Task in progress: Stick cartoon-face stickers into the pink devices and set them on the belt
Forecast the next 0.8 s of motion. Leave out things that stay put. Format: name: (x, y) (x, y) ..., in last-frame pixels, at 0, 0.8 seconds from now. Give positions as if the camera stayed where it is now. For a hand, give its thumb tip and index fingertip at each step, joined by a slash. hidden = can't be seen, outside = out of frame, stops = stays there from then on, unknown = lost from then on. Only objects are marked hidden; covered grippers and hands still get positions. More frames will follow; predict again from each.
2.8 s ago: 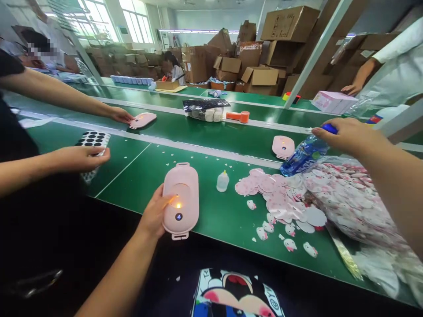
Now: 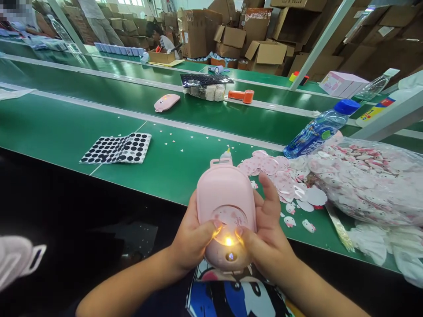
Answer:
right hand: (240, 227)/(263, 176) (241, 221)/(250, 177)

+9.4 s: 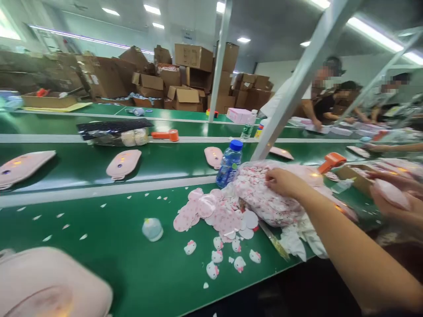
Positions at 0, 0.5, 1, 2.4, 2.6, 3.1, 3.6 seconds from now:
pink oval device: hidden (96, 297) hidden outside outside outside outside
round pink patterned sticker: hidden (96, 297) hidden outside outside outside outside
small glue bottle with yellow nozzle: (152, 229) (152, 229) (152, 229) outside outside outside outside
right hand: (265, 181)/(269, 181) (233, 234)/(230, 227) (268, 187)/(271, 177) outside outside outside outside

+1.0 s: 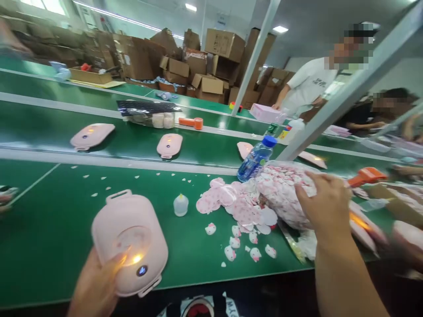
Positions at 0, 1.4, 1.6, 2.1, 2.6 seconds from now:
pink oval device: hidden (149, 277) (148, 284) (147, 289) (152, 284)
round pink patterned sticker: hidden (153, 310) outside outside outside
small glue bottle with yellow nozzle: (180, 205) outside outside outside outside
right hand: (293, 185)/(297, 176) outside/(209, 308) outside/(210, 308) outside/(213, 308) outside

